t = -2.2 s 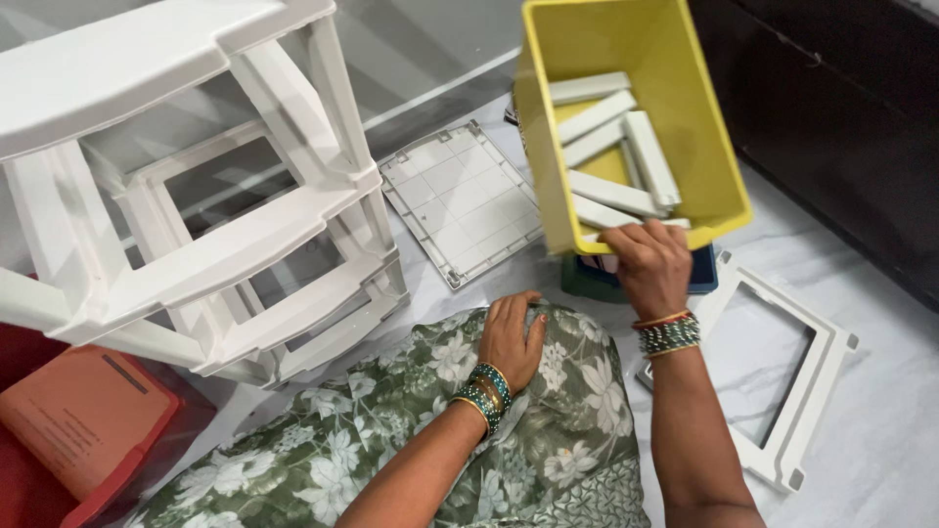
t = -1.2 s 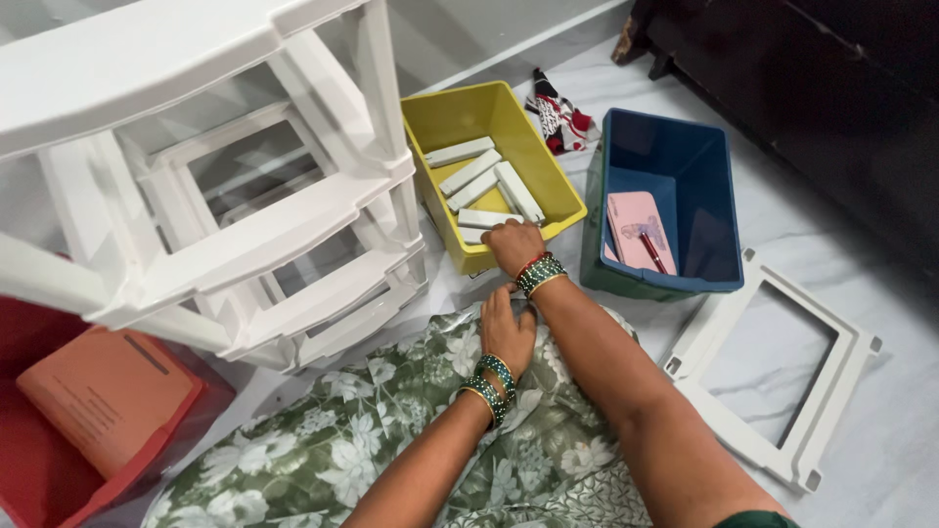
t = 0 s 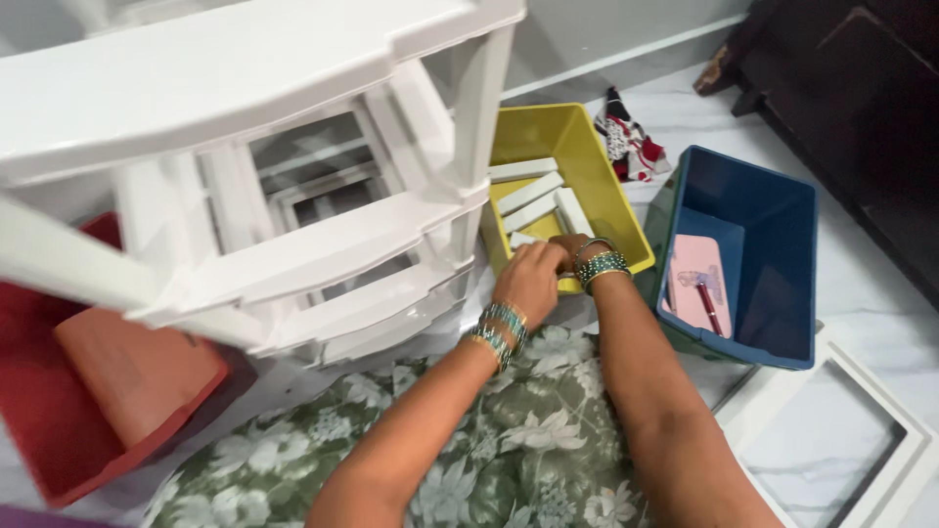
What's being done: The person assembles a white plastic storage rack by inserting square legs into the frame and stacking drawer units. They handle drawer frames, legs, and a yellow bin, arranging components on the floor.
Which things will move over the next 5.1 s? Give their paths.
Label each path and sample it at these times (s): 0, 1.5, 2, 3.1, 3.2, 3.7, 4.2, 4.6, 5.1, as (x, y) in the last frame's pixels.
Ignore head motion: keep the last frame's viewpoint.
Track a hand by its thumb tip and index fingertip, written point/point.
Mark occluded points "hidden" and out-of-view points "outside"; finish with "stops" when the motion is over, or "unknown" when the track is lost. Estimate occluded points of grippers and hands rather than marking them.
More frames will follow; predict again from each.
white square plastic leg: (525, 242) (557, 340) outside hidden hidden hidden hidden outside hidden
left hand: (549, 270)/(558, 256) (517, 320)/(508, 300) (382, 349)/(406, 364) outside outside outside outside outside outside
right hand: (552, 274)/(551, 256) (582, 275)/(585, 231) (459, 434)/(463, 329) outside outside outside outside outside outside

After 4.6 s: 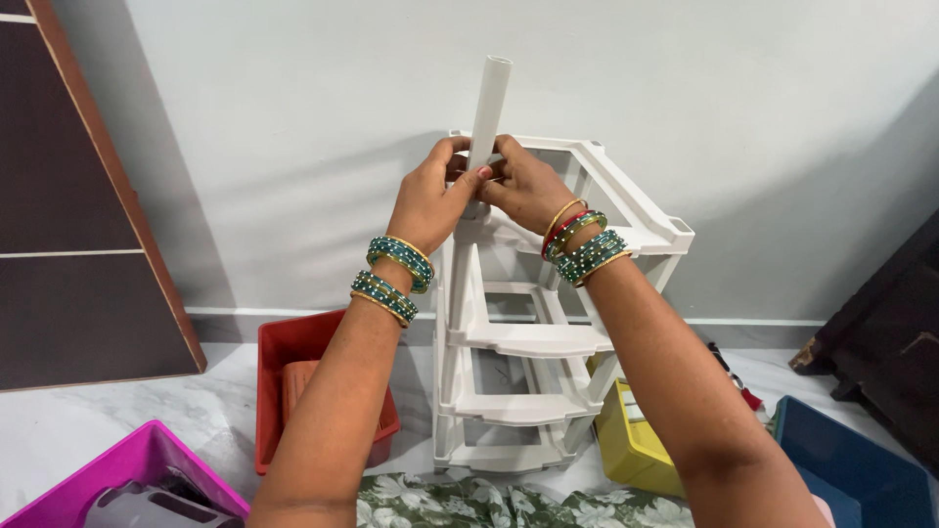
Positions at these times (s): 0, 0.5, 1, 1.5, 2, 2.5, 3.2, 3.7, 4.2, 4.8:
left hand: (485, 167)/(473, 146) (478, 169)/(474, 143) (478, 174)/(466, 145) (479, 179)/(466, 150) (469, 180)/(463, 148) (480, 185)/(470, 157) (480, 185)/(471, 159) (478, 185)/(468, 154) (480, 192)/(470, 158) (482, 214)/(473, 175)
right hand: (475, 181)/(481, 152) (477, 200)/(484, 157) (465, 158)/(489, 108) (471, 158)/(483, 120) (464, 159)/(489, 122) (470, 166)/(494, 128) (473, 172)/(497, 134) (472, 167)/(499, 121) (471, 173)/(503, 137) (473, 175)/(500, 134)

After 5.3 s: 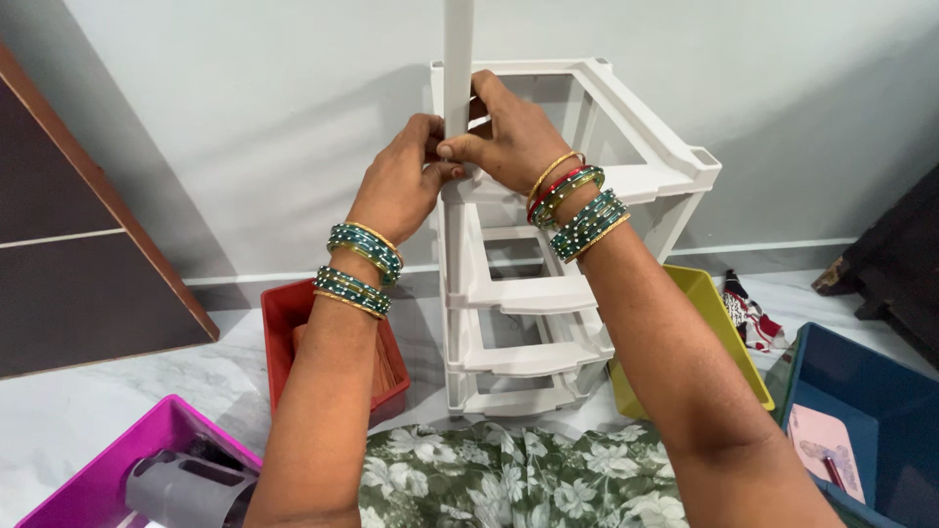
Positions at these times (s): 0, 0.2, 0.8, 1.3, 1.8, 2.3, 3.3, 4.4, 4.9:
yellow plastic bin: (690, 343) (690, 343) (690, 343) (690, 343) (690, 343) (690, 343) (662, 321) (660, 336) (660, 336)
white square plastic leg: (456, 76) (459, 82) (456, 75) (456, 72) (440, 104) stops
white square plastic leg: hidden hidden hidden hidden hidden (696, 354) (696, 354) (676, 348) (725, 285)
left hand: (448, 160)/(442, 135) (455, 166)/(443, 142) (456, 160)/(442, 131) (461, 163)/(446, 134) (458, 196)/(432, 143) (584, 324)/(597, 324) (680, 369)/(691, 358) (692, 391)/(680, 389) (685, 328)/(679, 319)
right hand: (443, 147)/(463, 92) (446, 154)/(465, 102) (440, 122)/(463, 82) (432, 114)/(479, 93) (477, 213)/(486, 142) (799, 261)/(829, 205) (713, 349)/(717, 338) (678, 372)/(690, 361) (712, 313)/(712, 288)

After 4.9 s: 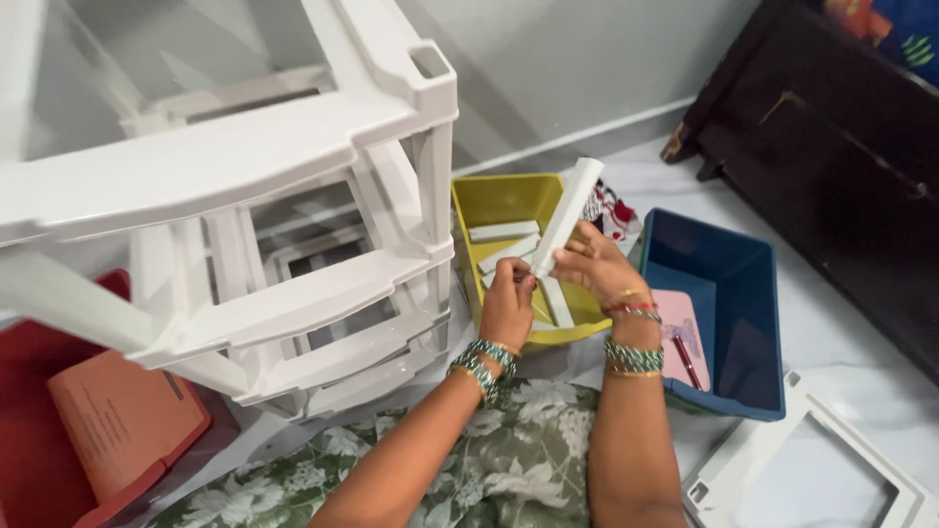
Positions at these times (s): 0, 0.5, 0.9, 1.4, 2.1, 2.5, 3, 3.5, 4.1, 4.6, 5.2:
white square plastic leg: (566, 219) (605, 254) outside outside outside outside outside outside outside hidden hidden
left hand: (531, 278)/(524, 268) (524, 321)/(504, 284) (416, 155)/(405, 126) (409, 12)/outside (427, 26)/(400, 3) (444, 37)/outside (446, 39)/outside (445, 47)/(399, 10) (462, 40)/outside (442, 78)/(435, 67) (534, 253)/(542, 231)
right hand: (557, 255)/(557, 223) (545, 306)/(542, 247) (486, 104)/(489, 23) (408, 33)/(394, 0) (420, 51)/(411, 8) (438, 79)/(417, 31) (439, 77)/(423, 33) (427, 78)/(411, 34) (438, 64)/(438, 37) (457, 54)/(469, 58) (543, 237)/(546, 224)

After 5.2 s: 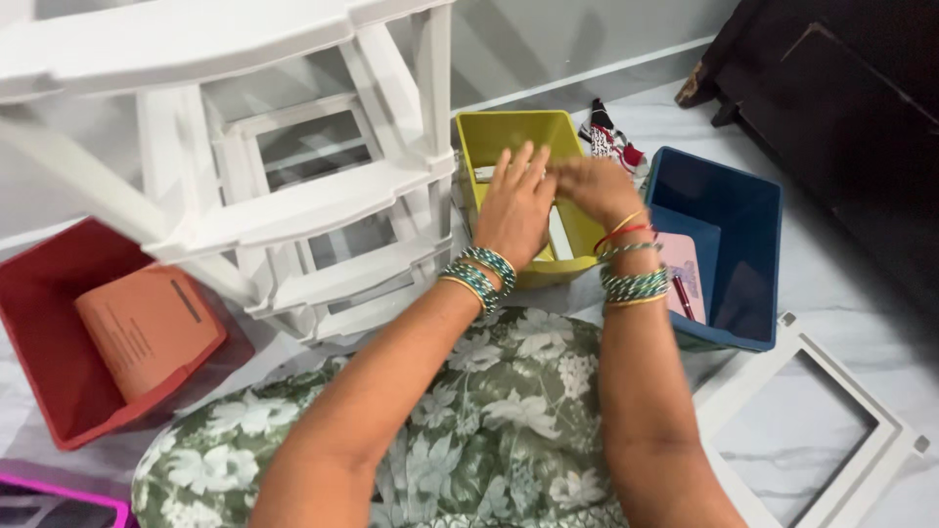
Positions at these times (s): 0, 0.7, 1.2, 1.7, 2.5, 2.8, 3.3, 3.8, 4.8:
white square plastic leg: (559, 235) (561, 243) (558, 233) (540, 242) (557, 174) (572, 177) (549, 236) (476, 241) outside
left hand: (540, 200)/(548, 178) (551, 269)/(541, 272) (552, 271)/(544, 275) (548, 269)/(542, 274) (544, 231)/(532, 220) (538, 242)/(523, 226) (493, 302)/(472, 289) (370, 290)/(383, 302) outside
right hand: (551, 188)/(554, 176) (568, 254)/(577, 246) (556, 257)/(566, 247) (548, 251)/(560, 233) (557, 179)/(551, 153) (575, 191)/(564, 157) (559, 260)/(547, 204) (424, 329)/(407, 257) outside

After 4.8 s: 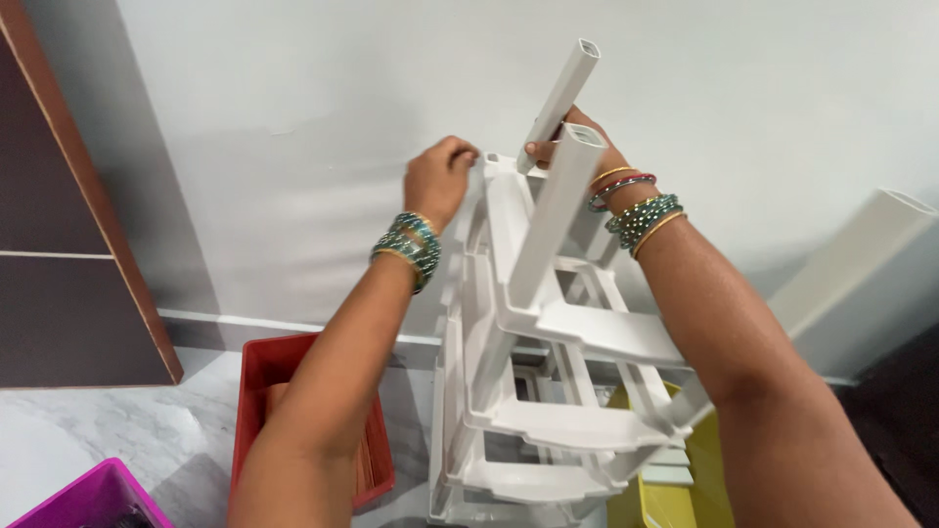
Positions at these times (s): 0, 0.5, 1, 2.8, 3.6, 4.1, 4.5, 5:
white square plastic leg: (558, 106) (530, 100) (521, 105) hidden hidden (511, 121) hidden hidden
left hand: (469, 152)/(474, 154) (506, 145)/(501, 138) (508, 150)/(501, 147) unknown
right hand: (530, 149)/(541, 123) (514, 134)/(523, 114) (507, 133)/(517, 120) unknown

